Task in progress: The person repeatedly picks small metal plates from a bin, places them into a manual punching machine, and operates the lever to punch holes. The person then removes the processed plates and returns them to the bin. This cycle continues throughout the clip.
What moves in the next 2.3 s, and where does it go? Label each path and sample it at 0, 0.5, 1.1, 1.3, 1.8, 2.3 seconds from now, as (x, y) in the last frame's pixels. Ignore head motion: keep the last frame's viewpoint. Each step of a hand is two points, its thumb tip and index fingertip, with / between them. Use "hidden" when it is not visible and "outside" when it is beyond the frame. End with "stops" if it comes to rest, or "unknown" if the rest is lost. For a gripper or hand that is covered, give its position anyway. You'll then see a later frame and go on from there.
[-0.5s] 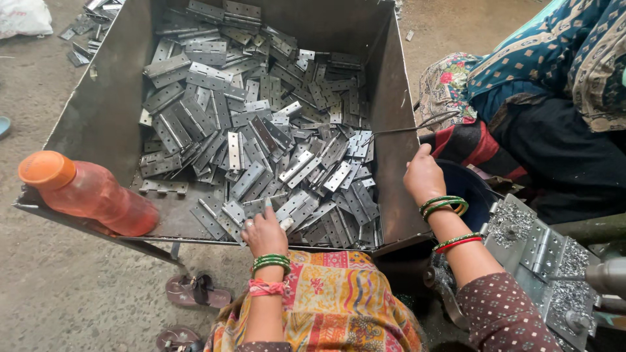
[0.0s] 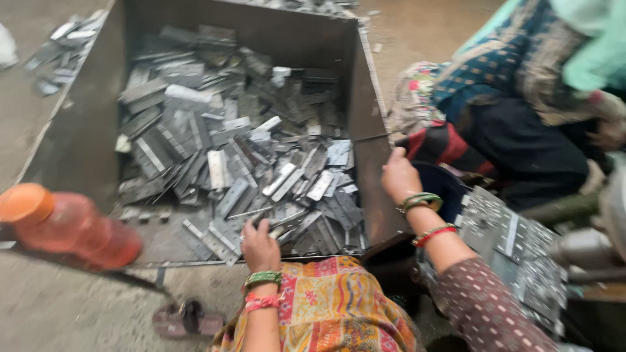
small steel hinge plate: (266, 221) (301, 218) (472, 255) (471, 281) (472, 305) (463, 259)
left hand: (267, 236)/(266, 220) (284, 236)/(286, 224) (476, 279)/(480, 271) (471, 313)/(478, 300) (479, 332)/(488, 316) (453, 288)/(454, 270)
right hand: (384, 166)/(397, 158) (405, 260)/(420, 232) outside/(456, 340) outside/(498, 347) outside/(506, 349) (471, 351)/(492, 341)

